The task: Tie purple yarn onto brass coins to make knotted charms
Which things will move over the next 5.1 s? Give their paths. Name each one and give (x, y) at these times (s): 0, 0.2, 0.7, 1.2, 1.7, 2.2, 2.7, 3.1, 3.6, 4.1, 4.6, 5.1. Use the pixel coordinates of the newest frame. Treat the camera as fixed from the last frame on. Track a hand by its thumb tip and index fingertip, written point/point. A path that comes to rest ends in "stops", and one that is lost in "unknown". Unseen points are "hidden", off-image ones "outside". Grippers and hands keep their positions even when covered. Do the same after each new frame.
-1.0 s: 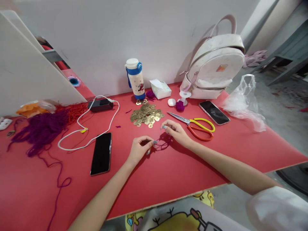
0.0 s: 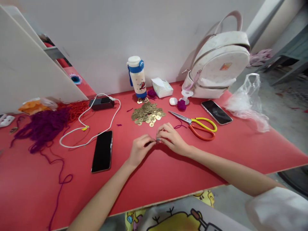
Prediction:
short purple yarn strand: (157, 141) (159, 146) (156, 142) (158, 136) (165, 134) (153, 135) (152, 139) (158, 136) (158, 134) (157, 137) (158, 140) (159, 137)
left hand: (157, 141)/(157, 144) (159, 146)/(159, 149) (157, 139)/(154, 143) (153, 138)/(153, 141) (156, 144)/(154, 149) (146, 131)/(145, 135) (150, 135)/(150, 139) (155, 138)/(157, 140) (155, 137)/(156, 139) (155, 138)/(156, 139) (156, 139)/(157, 141) (155, 138)/(156, 139)
right hand: (158, 138)/(157, 142) (157, 138)/(158, 143) (156, 143)/(155, 147) (170, 119)/(169, 131) (178, 108)/(178, 113) (160, 139)/(153, 138) (152, 149)/(152, 150) (162, 134)/(162, 141) (163, 130)/(160, 136) (159, 135)/(158, 136) (157, 139)/(159, 139) (160, 132)/(161, 133)

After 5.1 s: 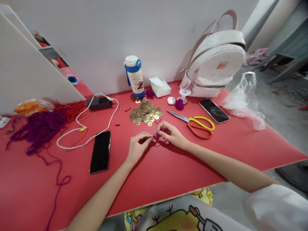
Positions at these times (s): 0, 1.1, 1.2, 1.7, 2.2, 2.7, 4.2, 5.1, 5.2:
left hand: (153, 138)/(154, 138) (150, 137)/(152, 138) (149, 136)/(151, 137) (146, 133)/(146, 132) (152, 136)/(152, 136) (157, 140)/(156, 142) (158, 141)/(158, 141) (149, 135)/(149, 138) (149, 135)/(149, 138)
right hand: (158, 131)/(159, 133) (170, 116)/(171, 113) (160, 128)/(161, 127) (157, 168)/(157, 163) (152, 143)/(152, 147) (157, 145)/(156, 149) (166, 121)/(164, 130) (156, 138)/(154, 120) (157, 138)/(154, 119)

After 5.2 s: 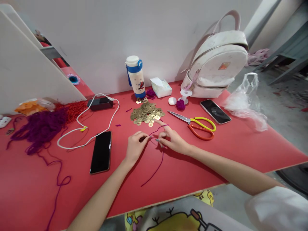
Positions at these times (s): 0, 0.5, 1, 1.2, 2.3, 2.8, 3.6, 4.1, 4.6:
short purple yarn strand: (155, 139) (159, 144) (157, 144) (159, 140) (156, 137) (156, 133) (152, 138) (156, 136) (155, 136)
left hand: (150, 136)/(150, 139) (157, 147)/(157, 146) (157, 144)/(158, 145) (155, 139)/(155, 141) (154, 138)/(154, 141) (148, 134)/(148, 136) (152, 137)/(153, 139) (153, 138)/(155, 138) (153, 138)/(155, 137)
right hand: (158, 139)/(155, 120) (158, 134)/(156, 121) (156, 139)/(151, 128) (161, 126)/(157, 127) (159, 136)/(158, 136) (167, 126)/(162, 122) (154, 145)/(153, 148) (161, 130)/(159, 136) (160, 129)/(155, 133)

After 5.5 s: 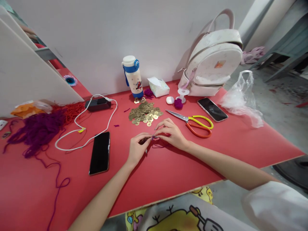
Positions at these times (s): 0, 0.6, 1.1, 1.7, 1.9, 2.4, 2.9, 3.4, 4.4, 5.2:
right hand: (156, 135)/(154, 136) (154, 138)/(154, 138) (154, 140)/(157, 140) (155, 138)/(156, 137) (159, 137)/(162, 141) (175, 109)/(176, 106) (158, 132)/(156, 127) (153, 140)/(153, 141) (154, 142)/(152, 139) (167, 123)/(169, 132)

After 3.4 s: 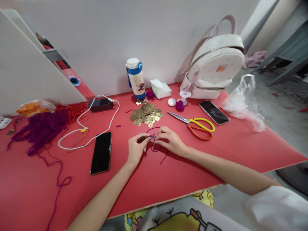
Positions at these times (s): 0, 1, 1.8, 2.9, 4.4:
right hand: (154, 141)/(155, 142) (155, 143)/(154, 140) (169, 124)/(170, 133) (153, 146)/(155, 139) (158, 136)/(154, 137)

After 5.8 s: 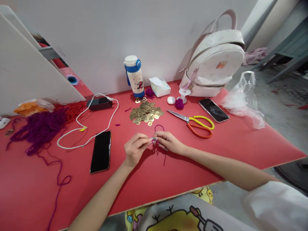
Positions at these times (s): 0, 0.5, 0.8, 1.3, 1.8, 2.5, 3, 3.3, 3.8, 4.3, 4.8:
short purple yarn strand: (156, 141) (159, 137) (160, 136) (153, 138) (154, 138) (150, 141) (150, 149) (149, 146) (150, 144) stops
left hand: (151, 140)/(152, 142) (157, 143)/(156, 146) (155, 139)/(154, 142) (151, 136)/(150, 138) (151, 136)/(150, 139) (148, 134)/(149, 136) (149, 134)/(149, 136) (151, 137)/(151, 137) (152, 136)/(153, 136) (149, 135)/(150, 134) (153, 137)/(154, 137)
right hand: (153, 138)/(156, 144) (166, 120)/(163, 123) (169, 119)/(164, 118) (156, 135)/(155, 137) (157, 134)/(156, 135) (149, 154)/(152, 155) (161, 155)/(147, 153) (152, 137)/(152, 133) (156, 132)/(154, 131) (158, 138)/(153, 125) (156, 135)/(154, 128)

